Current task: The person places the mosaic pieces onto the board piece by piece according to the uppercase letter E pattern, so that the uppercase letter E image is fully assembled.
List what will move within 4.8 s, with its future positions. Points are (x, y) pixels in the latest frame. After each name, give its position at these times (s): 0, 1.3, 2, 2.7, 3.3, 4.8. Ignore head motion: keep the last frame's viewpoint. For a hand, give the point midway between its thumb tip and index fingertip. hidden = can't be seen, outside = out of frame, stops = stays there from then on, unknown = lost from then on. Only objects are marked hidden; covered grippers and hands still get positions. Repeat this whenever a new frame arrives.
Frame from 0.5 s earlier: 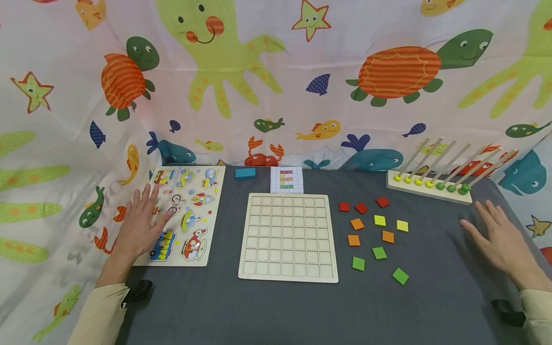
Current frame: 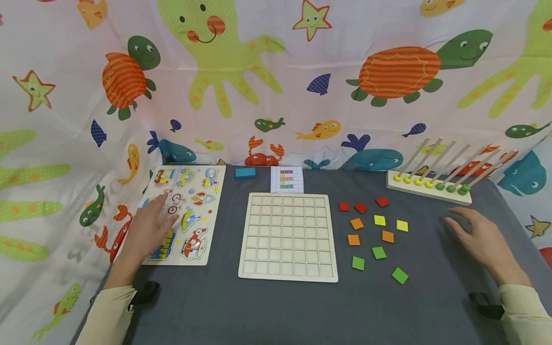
red square tile: (343, 206) (342, 207) (338, 200) (291, 205) (276, 210) (277, 210)
left hand: (176, 204) (244, 244) unknown
right hand: (444, 214) (343, 203) (334, 200) (288, 202) (274, 205) (380, 199)

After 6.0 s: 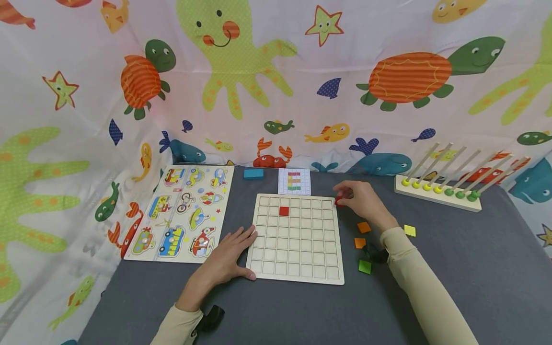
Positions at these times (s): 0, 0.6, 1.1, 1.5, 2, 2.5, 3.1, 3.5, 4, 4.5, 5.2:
red square tile: (337, 201) (300, 208) (294, 211) stops
red square tile: (368, 212) (368, 212) (368, 212) (368, 212) (368, 212) (367, 211) (350, 205) (322, 205) (306, 211) stops
right hand: (338, 195) (298, 204) (292, 207) (301, 203) (362, 200) (367, 208) (350, 203) (321, 202) (305, 204) (304, 207) (363, 203)

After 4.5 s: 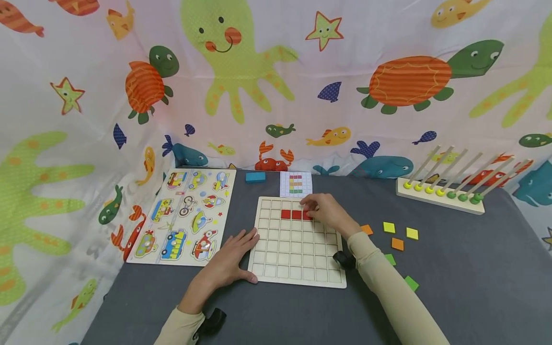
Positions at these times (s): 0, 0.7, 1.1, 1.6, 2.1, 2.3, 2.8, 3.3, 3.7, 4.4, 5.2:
yellow square tile: (389, 227) (389, 227) (389, 227) (388, 227) (356, 219) (336, 218) (296, 220) (285, 224) stops
orange square tile: (367, 229) (367, 229) (367, 229) (367, 229) (367, 229) (367, 229) (367, 229) (367, 229) (367, 229) (367, 229) (355, 227)
right hand: (305, 210) (364, 206) (388, 218) (384, 222) (357, 211) (337, 209) (296, 215) (284, 219) (286, 217) (359, 215) (353, 221)

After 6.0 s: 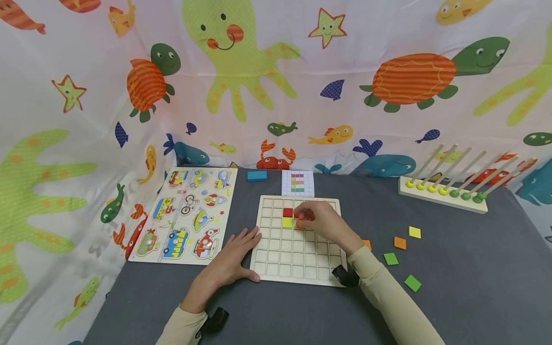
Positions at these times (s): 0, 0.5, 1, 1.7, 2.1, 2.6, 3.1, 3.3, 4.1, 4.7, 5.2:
orange square tile: (300, 224) (284, 233) stops
orange square tile: (367, 244) (367, 244) (367, 244) (367, 244) (367, 244) (365, 244) (355, 237) (340, 233) (297, 234) stops
right hand: (298, 219) (282, 227) (285, 228) (318, 218) (351, 230) (361, 239) (350, 232) (334, 229) (294, 230) (296, 232) (339, 225)

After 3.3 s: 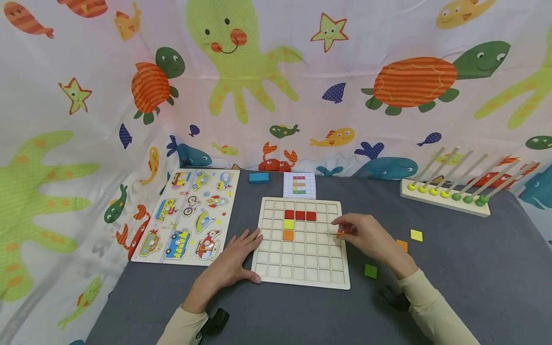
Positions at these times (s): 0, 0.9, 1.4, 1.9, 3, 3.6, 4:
orange square tile: (342, 235) (298, 235) stops
orange square tile: (402, 245) (402, 245) (402, 245) (402, 245) (395, 244) (353, 233) (323, 230)
right hand: (336, 231) (296, 231) (297, 234) (340, 227) (391, 237) (349, 225) (319, 224)

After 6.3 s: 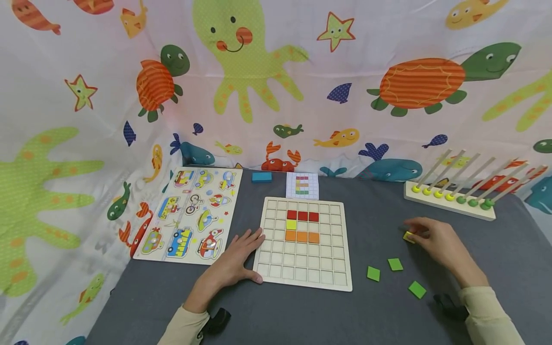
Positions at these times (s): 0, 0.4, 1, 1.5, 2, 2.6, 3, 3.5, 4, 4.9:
yellow square tile: (410, 237) (373, 229) (332, 231) (301, 237) (290, 247) stops
green square tile: (395, 265) (395, 265) (395, 265) (395, 265) (395, 265) (395, 265) (395, 265) (395, 264) (394, 263) (374, 252)
right hand: (405, 230) (371, 220) (329, 224) (297, 232) (287, 243) (287, 245) (295, 243) (364, 244) (389, 259) (367, 243)

